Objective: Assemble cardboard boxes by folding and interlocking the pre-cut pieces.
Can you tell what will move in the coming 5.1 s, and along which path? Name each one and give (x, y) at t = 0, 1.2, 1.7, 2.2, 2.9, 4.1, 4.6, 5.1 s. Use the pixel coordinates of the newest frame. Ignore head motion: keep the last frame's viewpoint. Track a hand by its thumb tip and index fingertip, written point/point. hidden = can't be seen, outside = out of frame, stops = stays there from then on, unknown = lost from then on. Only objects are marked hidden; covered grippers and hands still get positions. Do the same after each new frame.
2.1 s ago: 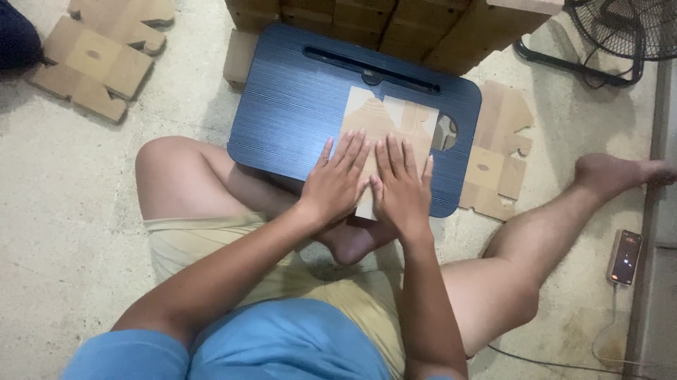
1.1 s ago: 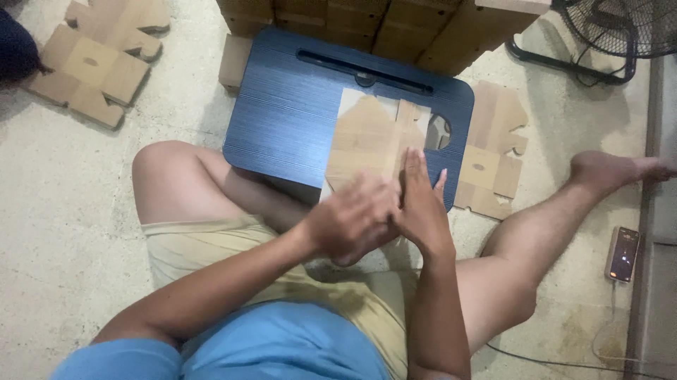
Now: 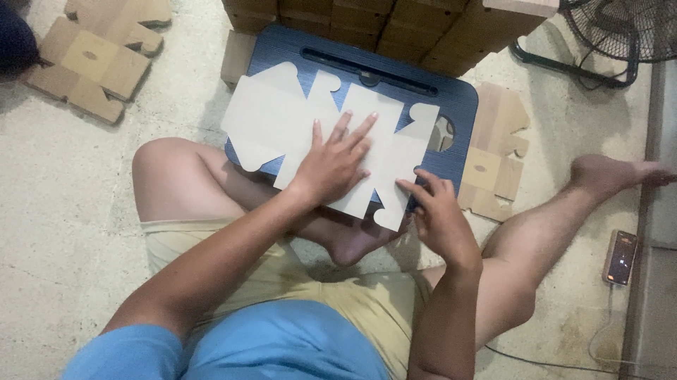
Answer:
left hand: (370, 172)/(371, 143) (390, 187)/(393, 163) (389, 189)/(395, 160) (387, 189)/(401, 152) (364, 180)/(372, 155) (351, 169)/(360, 143) (348, 160)/(357, 143) (353, 174)/(355, 141)
right hand: (422, 211)/(398, 181) (400, 179)/(436, 134) (425, 174)/(411, 156) (394, 183)/(409, 165) (388, 143)/(398, 116) (360, 166)/(376, 150) (375, 197)/(372, 173) (370, 181)/(384, 148)

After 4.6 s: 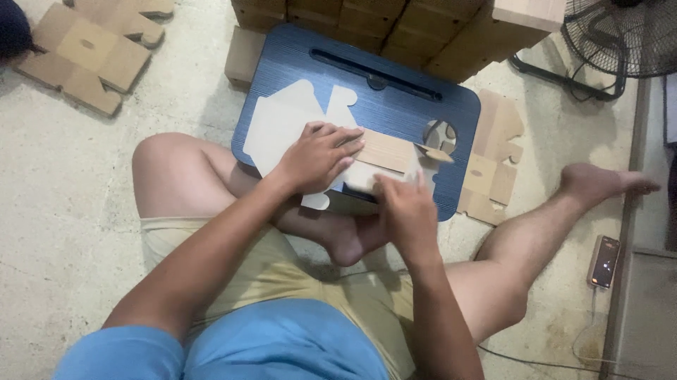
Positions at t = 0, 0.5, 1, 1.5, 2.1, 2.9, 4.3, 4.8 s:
wood-patterned cardboard box blank: (349, 154) (350, 154) (367, 158) (365, 161) (368, 169) (368, 169) (366, 165) (369, 169)
left hand: (355, 163)/(363, 145) (359, 176)/(362, 143) (342, 164)/(349, 146) (347, 167)/(349, 150) (334, 161)/(353, 141) (335, 158)/(353, 141) (305, 148)/(304, 135) (309, 146)/(308, 125)
right hand: (379, 199)/(377, 175) (374, 184)/(389, 152) (358, 166)/(379, 123) (361, 127)/(377, 93) (363, 175)/(359, 142) (354, 178)/(368, 149) (325, 124)/(340, 96) (315, 157)/(322, 129)

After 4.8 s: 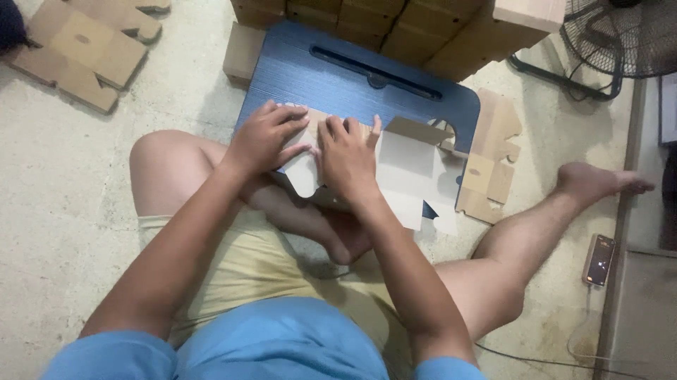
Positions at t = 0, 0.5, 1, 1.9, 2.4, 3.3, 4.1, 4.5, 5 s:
wood-patterned cardboard box blank: (368, 167) (368, 163) (368, 164) (356, 150) (360, 145) (365, 144) stops
left hand: (308, 144)/(307, 122) (304, 132)/(307, 123) (303, 161)/(307, 122) (298, 152)/(290, 116) (367, 173)/(365, 146) (381, 173)/(384, 169) (383, 175)/(387, 175) (379, 174)/(382, 174) (380, 174)/(379, 172)
right hand: (314, 155)/(321, 127) (311, 168)/(316, 150) (318, 163)/(326, 140) (382, 193)/(402, 158) (381, 195)/(412, 147) (411, 188)/(422, 188) (413, 180)/(407, 180) (408, 178)/(412, 183) (402, 177)/(409, 182)

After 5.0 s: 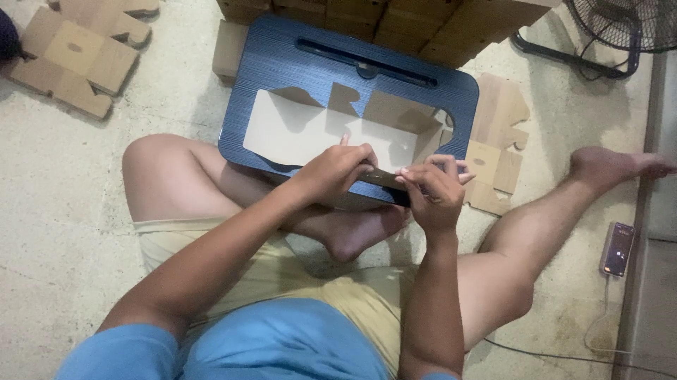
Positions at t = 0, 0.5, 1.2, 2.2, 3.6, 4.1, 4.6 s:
wood-patterned cardboard box blank: (354, 135) (353, 133) (349, 142) (365, 133) (374, 142) (380, 159) (387, 157)
left hand: (372, 169)/(372, 168) (372, 166)/(370, 165) (305, 201)/(315, 174) (369, 174)/(369, 173) (348, 120)/(363, 111) (344, 198)/(349, 175) (329, 162)/(327, 160)
right hand: (394, 172)/(402, 177) (391, 174)/(398, 176) (386, 172)/(389, 173) (388, 176)/(391, 182) (381, 203)/(358, 188) (370, 178)/(363, 174) (371, 216)/(366, 193)

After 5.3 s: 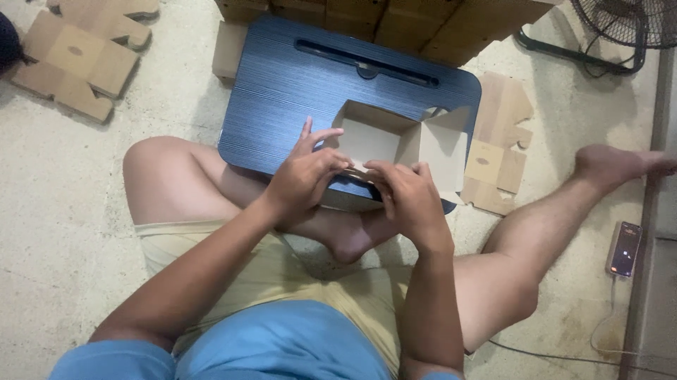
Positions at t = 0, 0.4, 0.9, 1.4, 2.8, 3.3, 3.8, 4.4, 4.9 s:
wood-patterned cardboard box blank: (391, 147) (391, 145) (386, 146) (392, 141) (392, 138) (385, 129) (364, 146) (368, 207) (370, 221)
left hand: (344, 169)/(345, 171) (353, 173)/(361, 172) (343, 159)/(345, 156) (356, 171)/(365, 167) (360, 167)/(358, 165) (378, 202)/(342, 149) (358, 185)/(322, 101) (329, 246)/(363, 159) (340, 269)/(378, 170)
right hand: (381, 184)/(363, 171) (381, 181)/(375, 167) (408, 170)/(409, 170) (376, 170)/(372, 170) (373, 166)/(375, 172) (380, 168)/(390, 173) (393, 195)/(440, 147) (401, 249)/(397, 202) (403, 263)/(368, 208)

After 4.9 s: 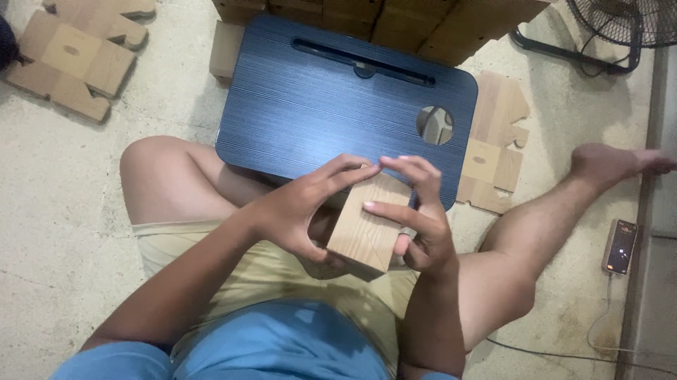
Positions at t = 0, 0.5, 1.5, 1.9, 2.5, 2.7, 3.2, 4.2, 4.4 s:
wood-patterned cardboard box blank: (368, 220) (345, 152) (348, 189) (357, 196) (364, 198) (357, 195) (350, 196) (202, 48) (212, 52)
left hand: (339, 268)/(376, 169) (301, 105)/(336, 129) (352, 247)/(343, 141) (363, 257)/(357, 150) (367, 258)/(365, 150) (364, 257)/(358, 146) (354, 260)/(348, 147) (162, 124)/(171, 108) (162, 119)/(175, 106)
right hand: (401, 261)/(366, 206) (354, 213)/(385, 162) (397, 196)/(380, 192) (378, 203)/(367, 200) (381, 203)/(373, 199) (379, 230)/(373, 204) (398, 249)/(382, 150) (185, 82)/(187, 20) (195, 80)/(202, 23)

